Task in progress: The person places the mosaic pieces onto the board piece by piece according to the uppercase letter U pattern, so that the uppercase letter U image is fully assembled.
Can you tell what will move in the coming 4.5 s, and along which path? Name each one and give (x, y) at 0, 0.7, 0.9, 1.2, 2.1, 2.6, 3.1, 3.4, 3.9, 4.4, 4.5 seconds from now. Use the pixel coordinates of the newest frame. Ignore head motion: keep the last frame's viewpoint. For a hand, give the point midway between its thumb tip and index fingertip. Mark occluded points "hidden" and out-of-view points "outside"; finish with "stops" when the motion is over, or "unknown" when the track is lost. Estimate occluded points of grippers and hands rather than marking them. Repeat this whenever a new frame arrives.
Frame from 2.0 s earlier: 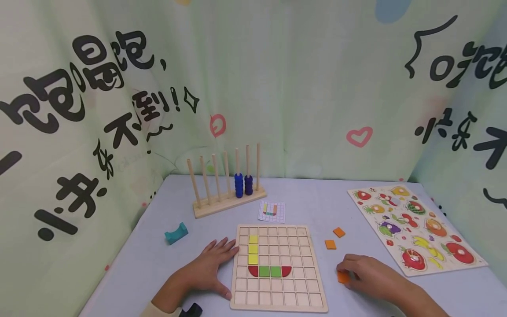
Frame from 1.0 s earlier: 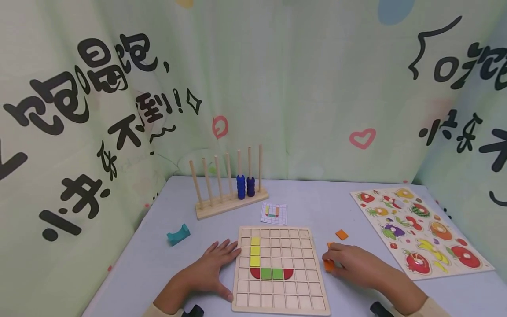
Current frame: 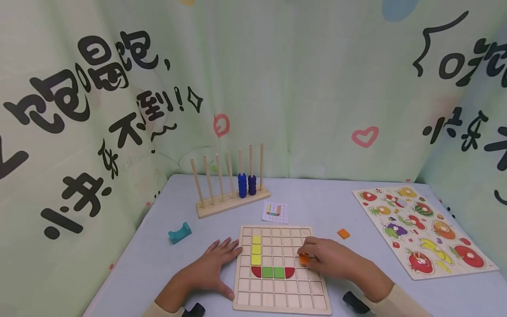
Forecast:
orange square tile: (304, 260) (293, 261) (291, 261) stops
right hand: (306, 258) (296, 259) (294, 259) (293, 258) (291, 259) (292, 259) (307, 256) (319, 253) (332, 248) (336, 247) (336, 246)

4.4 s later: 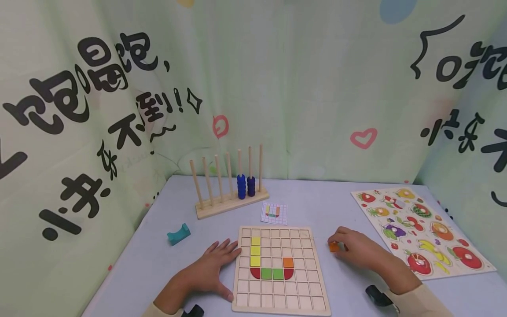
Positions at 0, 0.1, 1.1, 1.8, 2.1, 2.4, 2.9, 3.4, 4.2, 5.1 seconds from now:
orange square tile: (334, 247) (333, 247) (330, 247) (319, 245) (313, 244) (308, 245) (299, 247) (291, 249) (288, 252) (287, 252)
right hand: (335, 248) (335, 247) (332, 247) (321, 244) (315, 244) (310, 244) (301, 247) (294, 248) (290, 249) (290, 249)

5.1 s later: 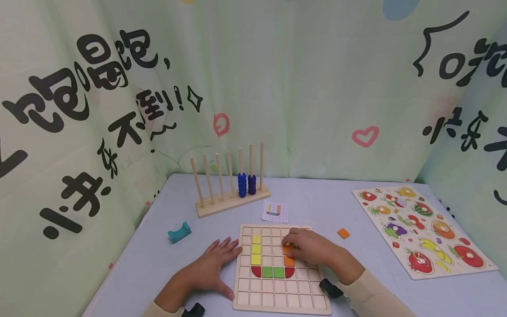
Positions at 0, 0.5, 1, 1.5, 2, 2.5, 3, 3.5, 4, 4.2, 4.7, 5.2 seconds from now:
orange square tile: (343, 233) (343, 233) (343, 233) (343, 234) (343, 234) (343, 234) (343, 234) (343, 236) (342, 236) (341, 235) (333, 235) (323, 232)
right hand: (290, 248) (290, 248) (296, 246) (317, 239) (333, 236) (342, 234) (345, 235) (345, 236) (345, 236) (342, 236) (335, 235) (325, 231)

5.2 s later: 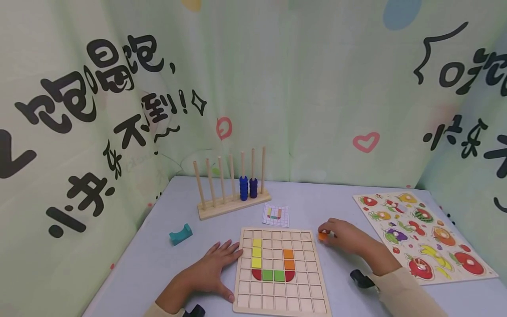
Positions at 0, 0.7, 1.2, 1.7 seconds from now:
orange square tile: (323, 236) (305, 240) (294, 241) (288, 244)
right hand: (325, 235) (309, 238) (298, 240) (291, 241)

